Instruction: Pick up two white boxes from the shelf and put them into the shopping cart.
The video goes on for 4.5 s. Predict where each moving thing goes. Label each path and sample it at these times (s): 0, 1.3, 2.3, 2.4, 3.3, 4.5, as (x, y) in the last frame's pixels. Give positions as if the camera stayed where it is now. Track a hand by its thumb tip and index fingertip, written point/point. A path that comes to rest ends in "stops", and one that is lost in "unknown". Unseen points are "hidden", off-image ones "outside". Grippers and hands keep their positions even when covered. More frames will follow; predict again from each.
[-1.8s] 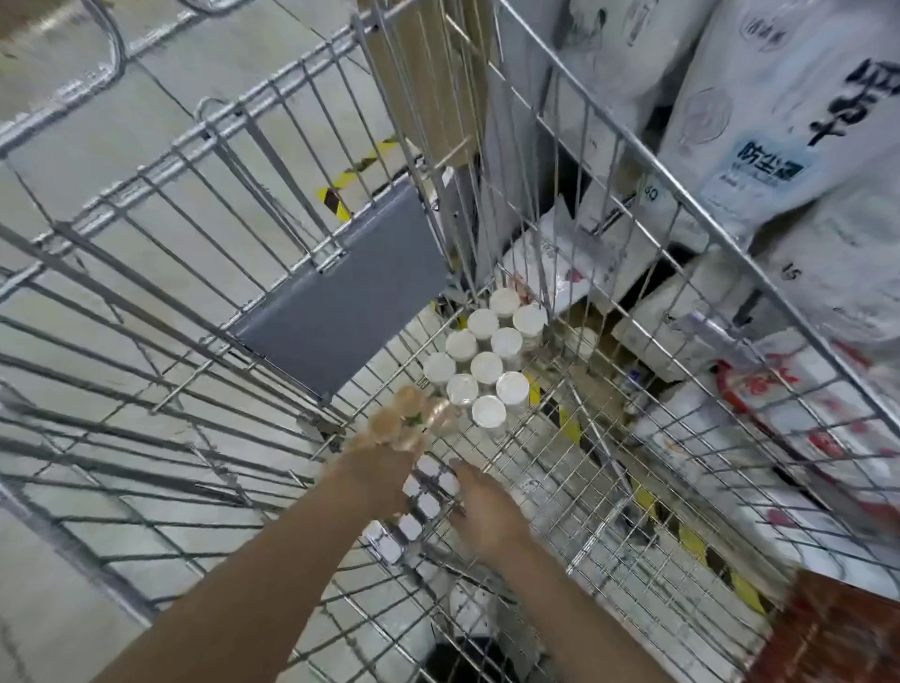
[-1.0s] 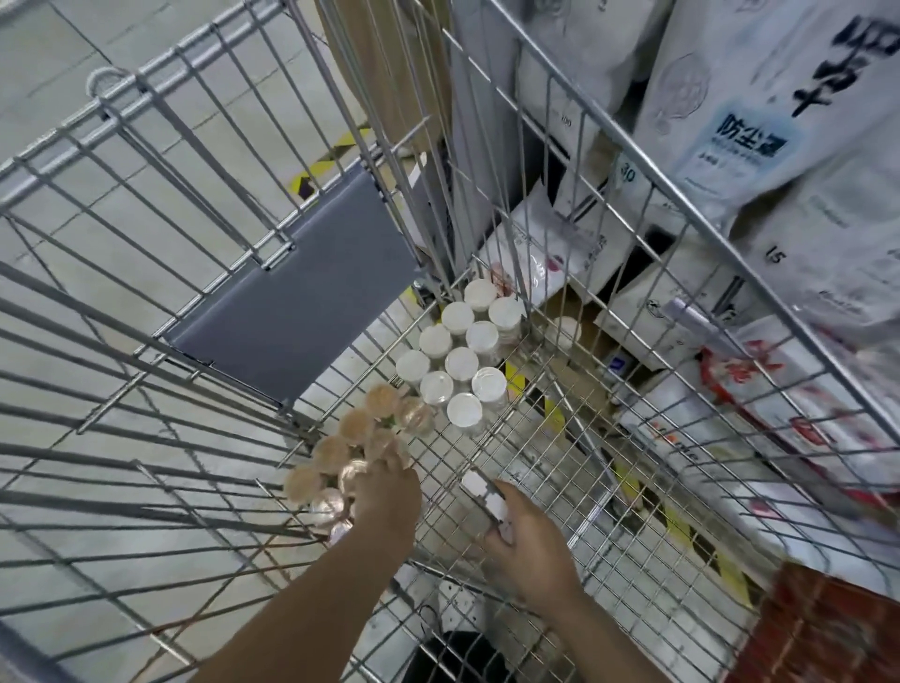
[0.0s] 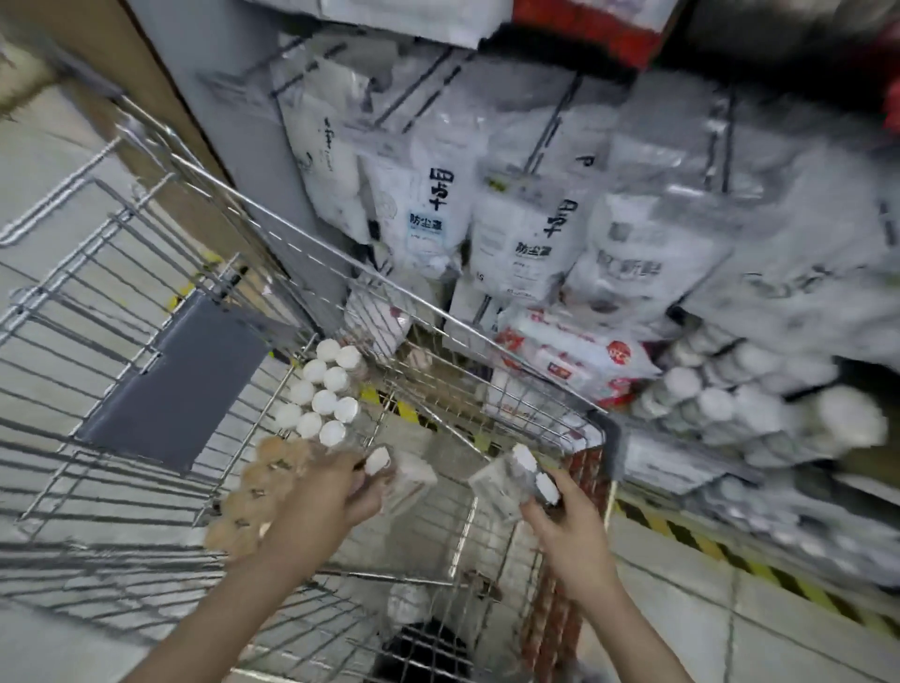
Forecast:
clear twin-cap white toothpick box: (398, 479) hidden hidden hidden hidden outside

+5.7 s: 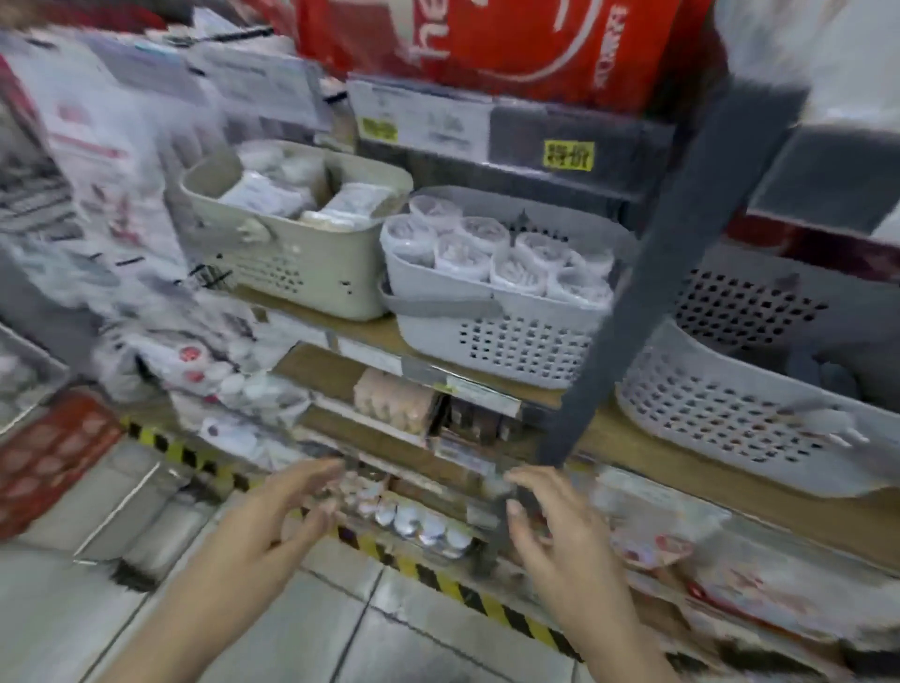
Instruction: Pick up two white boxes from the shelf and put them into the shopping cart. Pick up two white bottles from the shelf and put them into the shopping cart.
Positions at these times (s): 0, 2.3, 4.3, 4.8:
left hand: (342, 496)/(362, 459) outside unknown
right hand: (502, 491)/(486, 477) outside outside outside

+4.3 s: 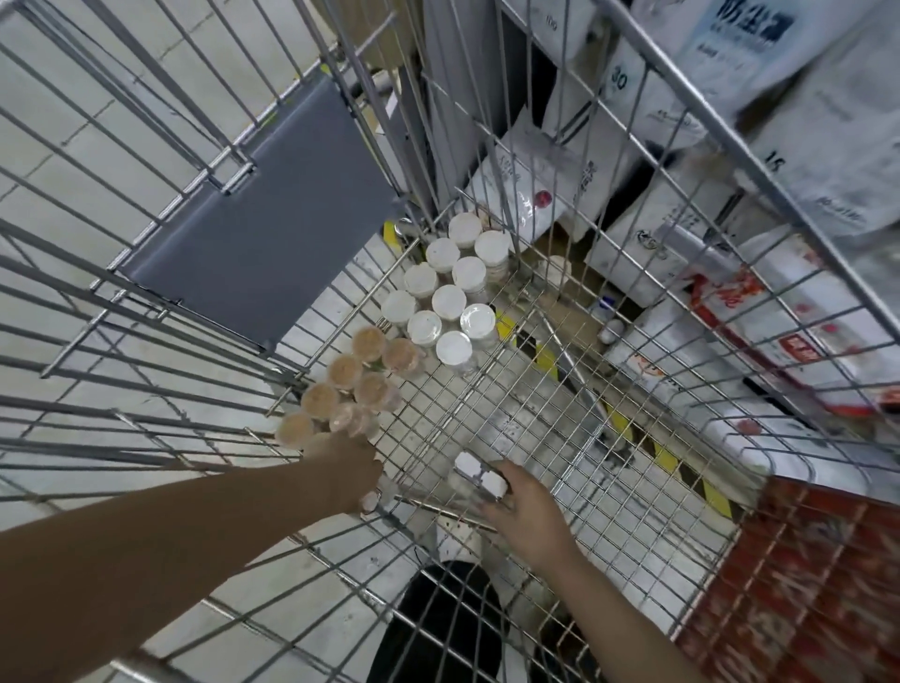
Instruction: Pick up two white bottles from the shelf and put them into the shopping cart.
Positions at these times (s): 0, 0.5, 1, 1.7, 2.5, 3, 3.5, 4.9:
clear twin-cap white toothpick box: (478, 482) (505, 482) outside hidden hidden hidden hidden hidden
clear twin-cap white toothpick box: hidden (402, 478) (683, 556) hidden hidden hidden hidden hidden
right hand: (467, 500)/(474, 473) (497, 497)/(501, 469) outside unknown

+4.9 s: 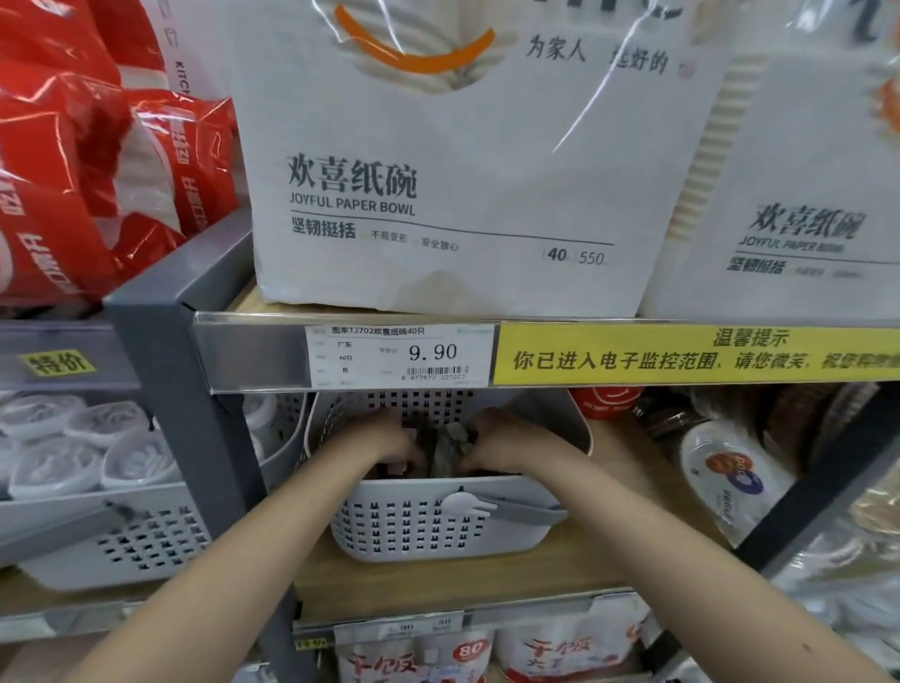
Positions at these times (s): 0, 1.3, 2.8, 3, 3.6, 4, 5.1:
left hand: (427, 466)/(409, 453) (426, 476)/(421, 459) outside unknown
right hand: (451, 465)/(458, 456) (455, 480)/(460, 462) outside outside unknown

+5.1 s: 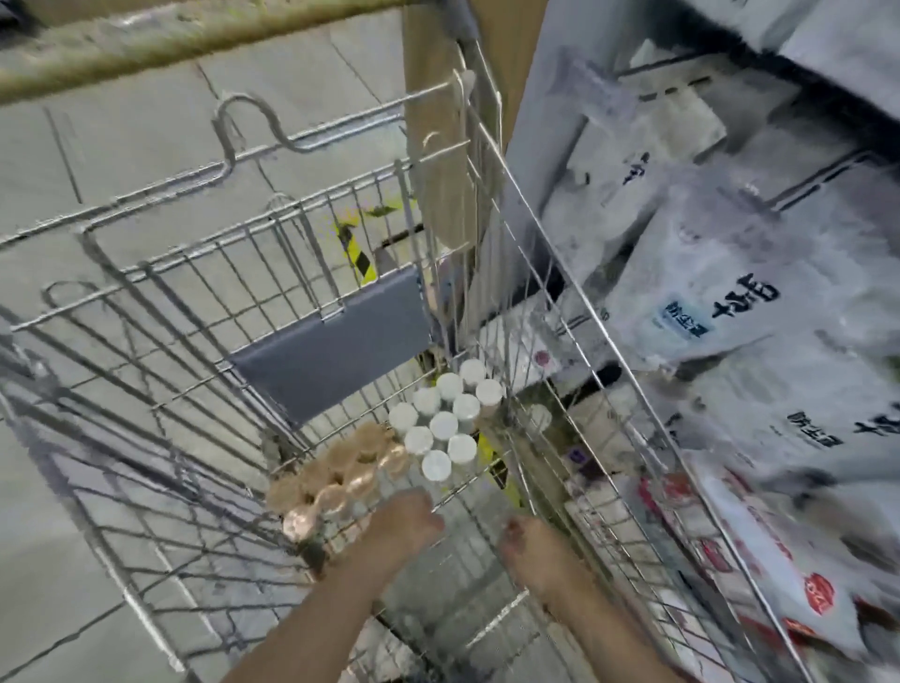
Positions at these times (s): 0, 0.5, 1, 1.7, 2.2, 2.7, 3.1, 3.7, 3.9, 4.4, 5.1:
white-capped round toothpick bottle: (436, 468) (436, 468) (435, 479) (647, 610) hidden hidden hidden hidden hidden hidden hidden
white-capped round toothpick bottle: (461, 451) (461, 451) (479, 468) outside hidden hidden hidden hidden hidden hidden hidden
left hand: (437, 514)/(432, 508) (447, 469)/(424, 450) (449, 487)/(431, 470) (652, 614)/(629, 552) unknown
right hand: (504, 541)/(498, 538) (461, 464)/(467, 413) (465, 477)/(481, 451) outside unknown

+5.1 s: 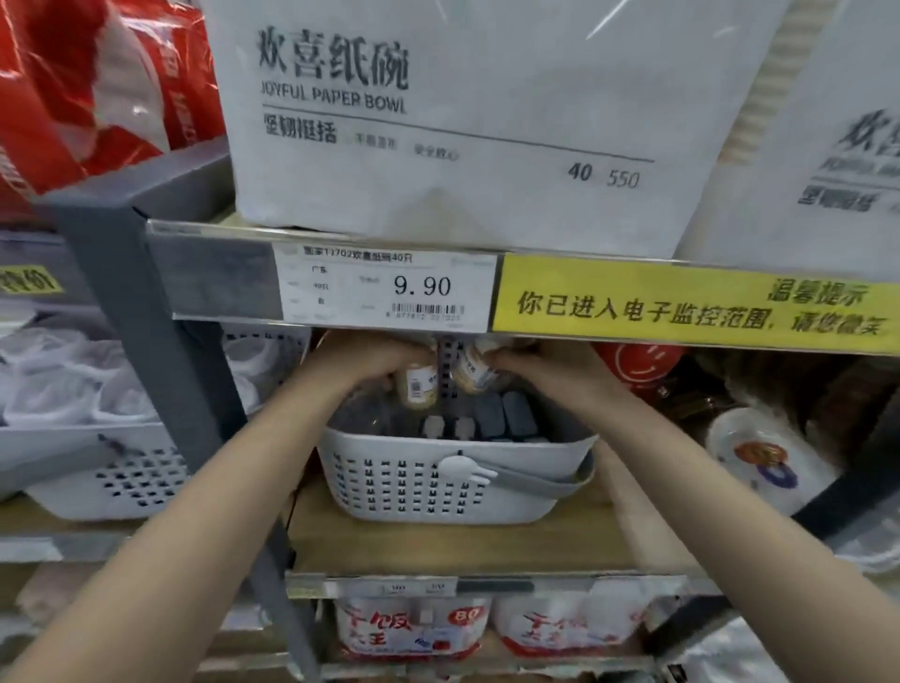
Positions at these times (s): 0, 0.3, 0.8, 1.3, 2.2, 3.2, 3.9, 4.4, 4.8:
white-capped round toothpick bottle: (416, 377) (420, 380) (426, 403) (424, 407) (432, 410) (432, 410) hidden hidden hidden
white-capped round toothpick bottle: (478, 368) (458, 376) (464, 405) (465, 411) (473, 412) (473, 412) hidden hidden hidden
left hand: (436, 356)/(426, 338) (436, 377)/(424, 361) (430, 416)/(421, 399) (418, 407)/(408, 401) (419, 371)/(402, 369) outside unknown
right hand: (479, 359)/(492, 327) (438, 386)/(447, 353) (459, 419)/(465, 398) (473, 407)/(473, 396) (474, 374)/(475, 379) outside unknown

